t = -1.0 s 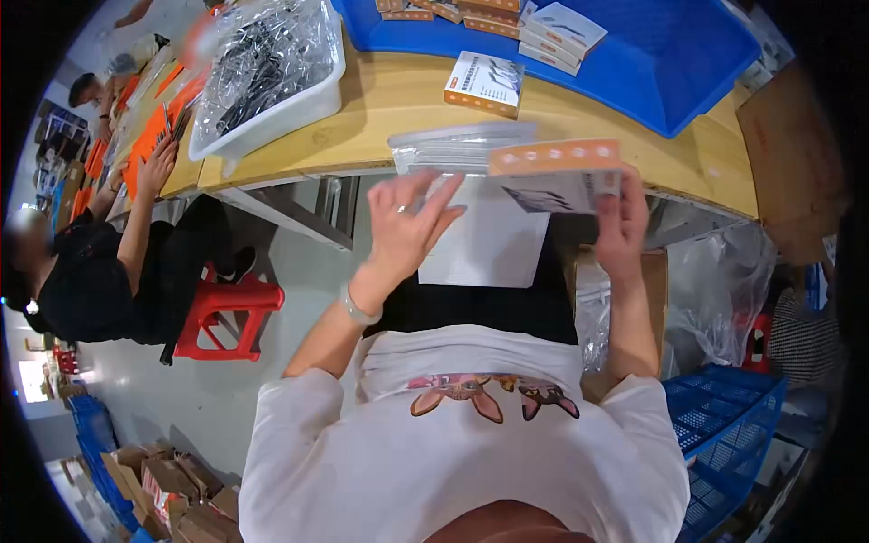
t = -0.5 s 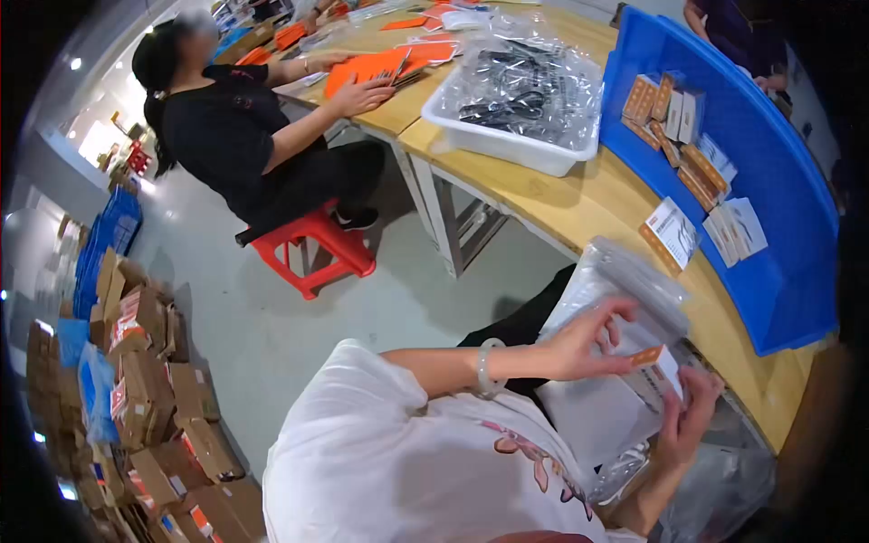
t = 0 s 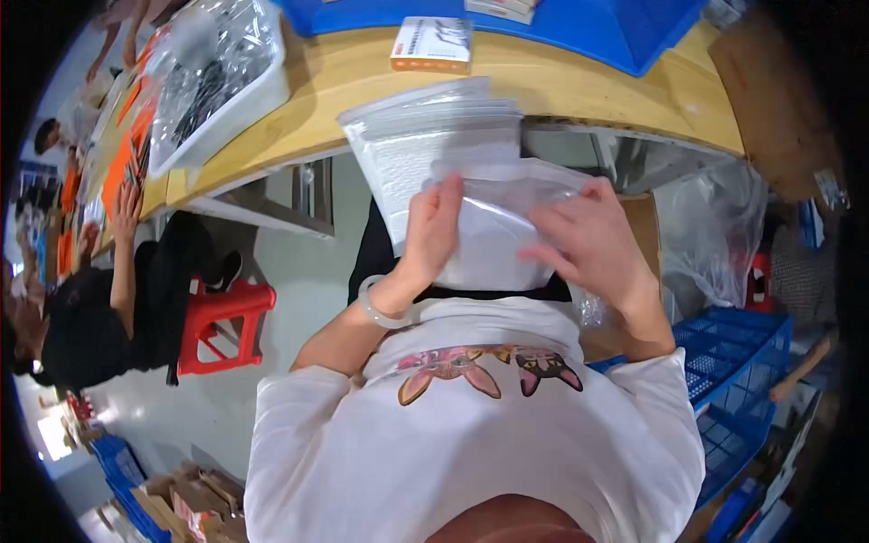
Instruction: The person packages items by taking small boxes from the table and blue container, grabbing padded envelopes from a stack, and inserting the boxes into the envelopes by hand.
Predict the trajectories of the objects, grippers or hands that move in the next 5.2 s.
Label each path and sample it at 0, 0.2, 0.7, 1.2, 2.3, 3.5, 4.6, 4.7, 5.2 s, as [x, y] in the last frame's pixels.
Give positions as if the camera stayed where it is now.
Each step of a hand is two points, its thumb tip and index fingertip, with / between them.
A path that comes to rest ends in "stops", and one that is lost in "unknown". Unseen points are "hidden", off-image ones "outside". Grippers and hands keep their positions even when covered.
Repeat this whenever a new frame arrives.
white padded envelope: [500, 231] [526, 229] [511, 231] [519, 251] hidden hidden hidden hidden hidden
white padded envelope: [418, 160] [418, 160] [418, 160] [418, 160] [450, 189] [497, 266] [518, 246] [524, 244] [514, 254]
left hand: [459, 193]/[470, 209] [451, 219]/[447, 185] [460, 189]/[457, 188] [460, 232]/[479, 223] [402, 186]/[399, 145] [471, 228]/[466, 197] [477, 207]/[478, 187] [485, 205]/[488, 199] [456, 222]/[480, 215]
right hand: [529, 248]/[530, 214] [470, 215]/[470, 195] [631, 230]/[627, 222] [586, 240]/[570, 237] [510, 31]/outside [530, 279]/[535, 238] [613, 223]/[613, 202] [595, 224]/[592, 209] [599, 219]/[593, 211]

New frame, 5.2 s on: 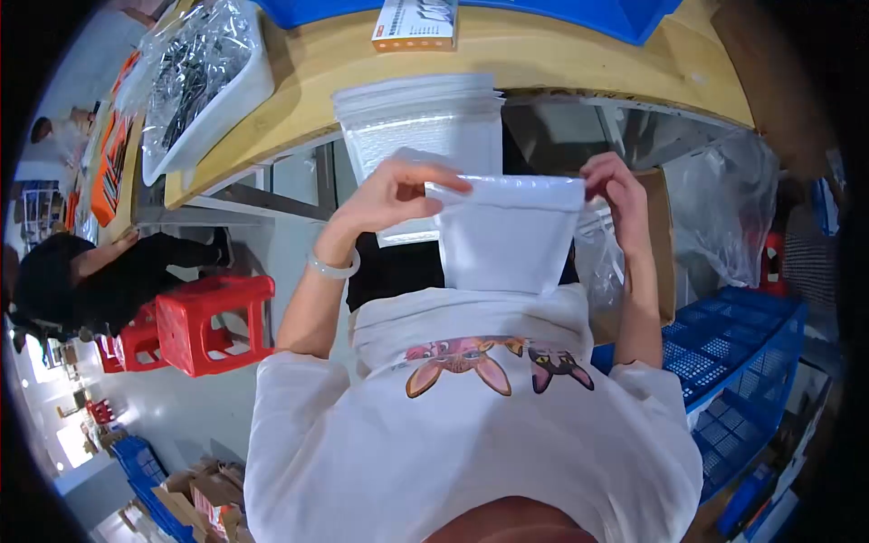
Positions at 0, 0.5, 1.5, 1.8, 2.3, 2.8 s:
small white and orange box: [415, 23] [415, 23] [487, 73] [454, 99] hidden hidden
white padded envelope: [505, 231] [784, 392] hidden hidden hidden hidden
white padded envelope: [418, 152] [425, 167] [424, 178] [419, 190] [453, 239] [493, 210]
left hand: [440, 200]/[465, 192] [375, 151]/[341, 141] [385, 160]/[373, 149] [403, 189]/[397, 182] [448, 194]/[441, 179] [468, 180]/[467, 164]
right hand: [596, 190]/[589, 182] [750, 249]/[752, 224] [512, 99]/[529, 66] [504, 125]/[506, 87] [531, 209]/[532, 185] [643, 143]/[624, 142]

